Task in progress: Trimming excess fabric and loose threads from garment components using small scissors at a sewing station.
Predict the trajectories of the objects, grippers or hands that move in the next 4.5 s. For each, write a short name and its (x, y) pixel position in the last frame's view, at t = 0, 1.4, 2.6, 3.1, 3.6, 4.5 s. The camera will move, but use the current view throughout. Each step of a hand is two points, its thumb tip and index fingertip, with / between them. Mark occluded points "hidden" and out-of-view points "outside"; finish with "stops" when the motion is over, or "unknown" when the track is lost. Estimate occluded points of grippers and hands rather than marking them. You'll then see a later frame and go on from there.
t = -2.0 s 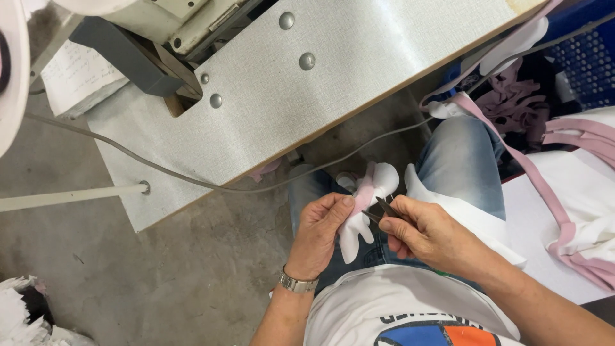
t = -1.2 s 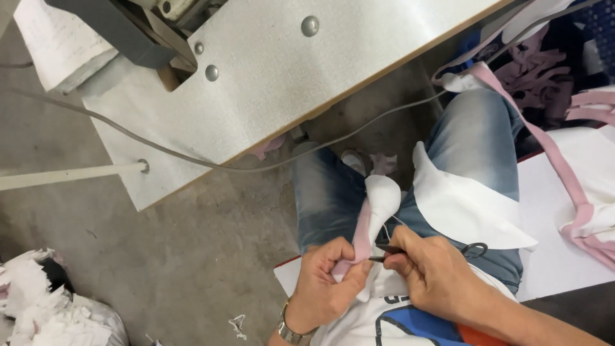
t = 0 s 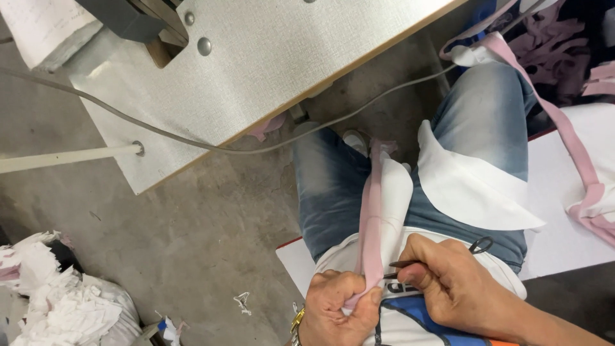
small black thread snips: (409, 268) (414, 228) (418, 227) (423, 257) (446, 241) (503, 200)
white fabric piece with pink trim: (381, 226) (385, 199) (393, 197) (399, 209) (399, 229) (391, 185)
left hand: (377, 295)/(353, 308) (369, 225)/(362, 245) (384, 234)/(376, 237) (393, 266)/(377, 272) (391, 296)/(381, 298) (370, 194)/(373, 178)
right hand: (411, 268)/(419, 267) (408, 232)/(417, 244) (409, 233)/(415, 239) (416, 255)/(432, 262) (471, 244)/(476, 258) (409, 211)/(403, 208)

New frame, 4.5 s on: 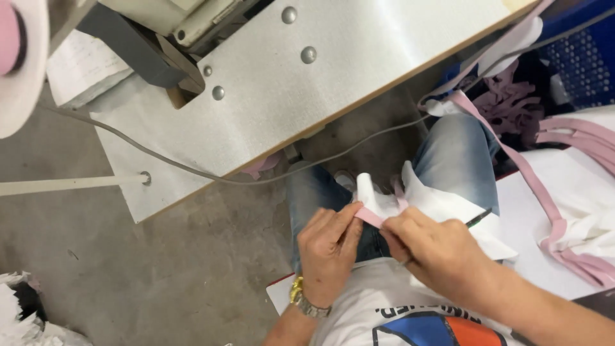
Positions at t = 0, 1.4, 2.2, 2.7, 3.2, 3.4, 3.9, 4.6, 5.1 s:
small black thread snips: (471, 222) (437, 227) (425, 205) (444, 199) (467, 192) (476, 179) (408, 229) (406, 225) (398, 276)
white fabric piece with pink trim: (377, 210) (392, 194) (390, 187) (390, 198) (401, 209) (388, 205) (367, 205) (376, 201) (373, 231)
left hand: (358, 217)/(361, 203) (391, 212)/(367, 166) (382, 200)/(374, 177) (379, 209)/(374, 184) (378, 212)/(377, 212) (371, 215)/(376, 215) (367, 204)/(368, 214) (378, 224)/(367, 231) (375, 286)/(346, 293)
right hand: (394, 233)/(388, 230) (410, 204)/(425, 215) (397, 212)/(411, 234) (431, 207)/(431, 179) (422, 199)/(412, 208) (429, 179)/(420, 192) (407, 233)/(403, 245) (400, 229)/(410, 243) (389, 273)/(401, 287)

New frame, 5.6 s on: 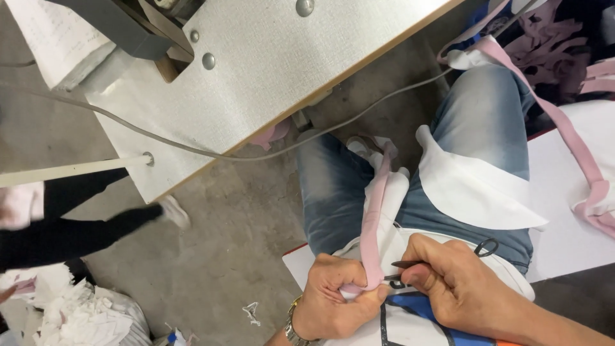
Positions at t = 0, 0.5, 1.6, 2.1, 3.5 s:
small black thread snips: (411, 269) (473, 213) (407, 228) (408, 233) (409, 223)
white fabric piece with pink trim: (380, 219) (376, 212) (375, 198) (375, 197) (349, 223)
left hand: (386, 287)/(357, 297) (372, 263)/(362, 267) (377, 239)/(345, 245) (371, 238)/(364, 250) (364, 250)/(354, 256)
right hand: (402, 269)/(411, 278) (471, 203)/(455, 210) (406, 232)/(407, 235) (408, 241)/(420, 247) (403, 228)/(421, 245)

